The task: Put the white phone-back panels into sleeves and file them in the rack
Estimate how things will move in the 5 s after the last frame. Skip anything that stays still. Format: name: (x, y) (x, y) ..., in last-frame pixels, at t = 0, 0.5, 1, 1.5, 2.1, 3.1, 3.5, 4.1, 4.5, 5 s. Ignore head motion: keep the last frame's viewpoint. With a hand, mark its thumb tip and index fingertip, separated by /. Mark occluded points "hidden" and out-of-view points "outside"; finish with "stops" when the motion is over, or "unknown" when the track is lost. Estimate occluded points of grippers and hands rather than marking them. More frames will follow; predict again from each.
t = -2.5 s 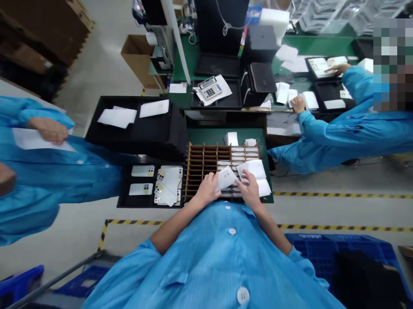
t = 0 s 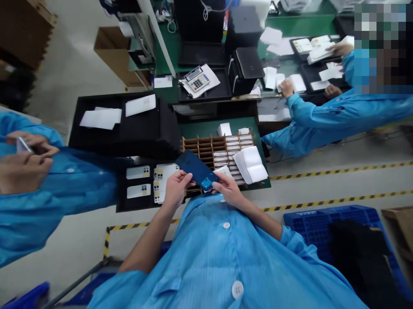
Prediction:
white phone-back panel: (197, 170) (215, 176) (269, 172) (278, 177) (281, 180) (271, 188) (269, 189) (261, 180) (244, 174) (217, 179)
white paper sleeve: hidden hidden hidden (246, 157) (248, 159) (242, 162) (240, 162) (243, 165) (235, 170) (212, 178)
left hand: (192, 174)/(188, 178) (204, 172)/(200, 171) (248, 170)/(248, 168) (255, 174)/(253, 177) (256, 171)/(253, 173) (255, 173)/(252, 176) (252, 174)/(250, 176) (252, 176)/(250, 178) (250, 187)/(246, 189) (232, 188)/(230, 190)
right hand: (212, 185)/(208, 176) (235, 175)/(223, 184) (280, 181)/(279, 176) (288, 185)/(286, 181) (291, 188)/(289, 183) (277, 196)/(277, 189) (274, 194)/(274, 186) (265, 186)/(265, 178) (253, 189)/(253, 175) (229, 180)/(230, 182)

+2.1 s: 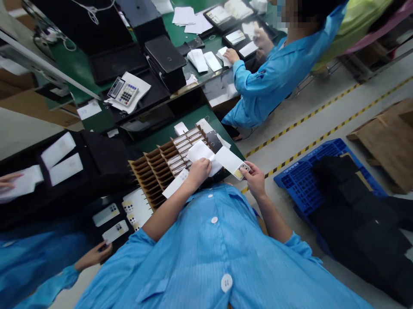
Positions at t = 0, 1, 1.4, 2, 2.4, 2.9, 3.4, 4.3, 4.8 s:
white phone-back panel: (232, 163) (224, 176) (223, 177) (214, 172) (195, 175) (172, 191) hidden hidden hidden
white paper sleeve: (202, 154) (197, 160) (196, 161) (199, 163) (189, 173) (172, 191) (179, 189) (171, 192) (173, 187)
white phone-back panel: hidden hidden hidden hidden hidden hidden (140, 225) (140, 225) (122, 216)
left hand: (209, 164)/(210, 167) (209, 167)/(209, 170) (207, 168)/(207, 171) (207, 171)/(207, 173) (204, 185)/(203, 187) (189, 194)/(189, 195) (142, 226)/(143, 220) (148, 226)/(151, 214) (123, 215)/(118, 211)
right hand: (240, 168)/(242, 161) (230, 182)/(231, 174) (228, 180)/(228, 172) (218, 176)/(217, 168) (206, 185)/(205, 171) (183, 188)/(187, 187) (186, 178)/(184, 178) (179, 190)/(174, 185) (163, 213)/(159, 199)

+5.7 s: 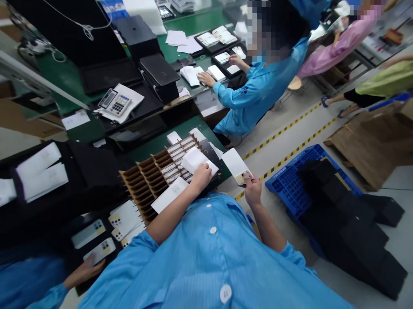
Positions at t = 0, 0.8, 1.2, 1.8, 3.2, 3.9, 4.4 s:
white phone-back panel: (237, 167) (229, 181) (227, 181) (222, 186) (207, 174) (202, 179) hidden
white paper sleeve: (199, 162) (197, 162) (197, 163) (198, 163) (186, 164) (195, 178) (190, 177)
left hand: (211, 174)/(210, 176) (207, 172)/(209, 170) (207, 171)/(208, 174) (210, 169)/(208, 172) (200, 166)/(198, 171) (204, 175)/(200, 180) (194, 180)/(195, 182)
right hand: (245, 173)/(243, 174) (237, 185)/(235, 187) (234, 187)/(231, 188) (228, 190)/(225, 191) (215, 177)/(216, 179) (207, 189)/(201, 176) (197, 193)/(194, 173)

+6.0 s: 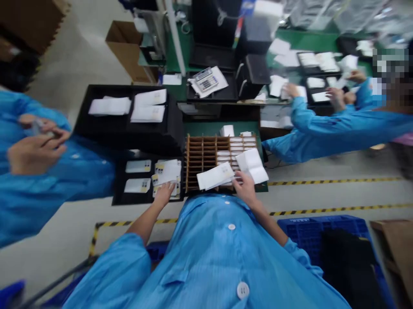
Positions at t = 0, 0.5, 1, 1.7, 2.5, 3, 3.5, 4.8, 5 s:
white phone-back panel: (166, 189) (186, 182) (206, 175) (287, 186) (275, 189) (270, 188) (268, 189) (229, 174) hidden
white paper sleeve: hidden hidden hidden (248, 161) (248, 160) (249, 161) (246, 162) (224, 174) (216, 174)
right hand: (232, 179)/(232, 172) (227, 178)/(228, 170) (215, 194)/(213, 177) (294, 194)/(286, 193) (283, 195)/(277, 194) (279, 193)/(273, 192) (276, 193)/(273, 193) (239, 179)/(240, 182) (230, 174)/(232, 179)

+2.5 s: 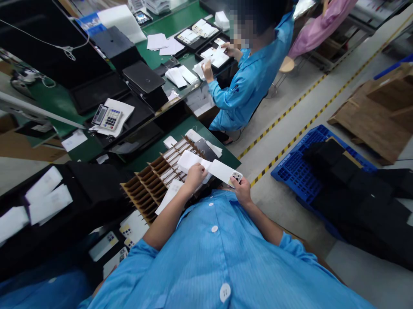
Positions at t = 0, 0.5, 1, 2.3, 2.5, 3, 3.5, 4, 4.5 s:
white phone-back panel: (225, 173) (220, 177) (220, 178) (178, 195) hidden hidden hidden hidden hidden
white paper sleeve: (194, 163) (194, 164) (194, 165) (174, 197) (171, 201) (168, 205) (169, 200) stops
white phone-back panel: hidden hidden hidden hidden hidden (148, 245) (140, 248) (152, 215) (226, 165)
left hand: (204, 171)/(205, 176) (205, 170)/(206, 173) (204, 172)/(206, 172) (192, 201)/(194, 203) (148, 219)/(153, 218) (151, 247)/(156, 241) (148, 248)/(141, 239) (139, 215)/(149, 211) (211, 176)/(210, 175)
right hand: (231, 176)/(230, 177) (225, 179)/(225, 178) (225, 180)/(226, 178) (185, 195)/(189, 195) (178, 193)/(183, 196) (174, 195)/(174, 192) (174, 202)/(173, 200) (159, 221)/(155, 217) (234, 167)/(234, 166)

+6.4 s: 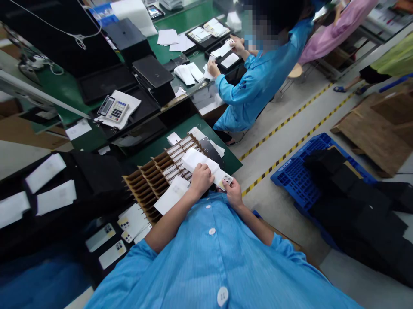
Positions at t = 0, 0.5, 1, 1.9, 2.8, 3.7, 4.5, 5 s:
white phone-back panel: (219, 178) (202, 178) (169, 200) hidden hidden hidden hidden hidden
white paper sleeve: (200, 165) (196, 175) (170, 200) stops
white phone-back panel: hidden hidden hidden (147, 237) (214, 172) (228, 176) (222, 181) (214, 178)
left hand: (211, 175)/(212, 178) (209, 183)/(209, 186) (161, 215)/(164, 214) (154, 240)/(156, 230) (197, 193)/(199, 189) (209, 170)/(209, 172) (209, 171)/(210, 173) (211, 176)/(211, 179)
right hand: (222, 180)/(223, 179) (208, 180)/(211, 179) (175, 194)/(183, 190) (185, 196)/(185, 193) (210, 178)/(211, 179) (238, 179)/(235, 180) (231, 183)/(228, 184) (218, 190)/(214, 183)

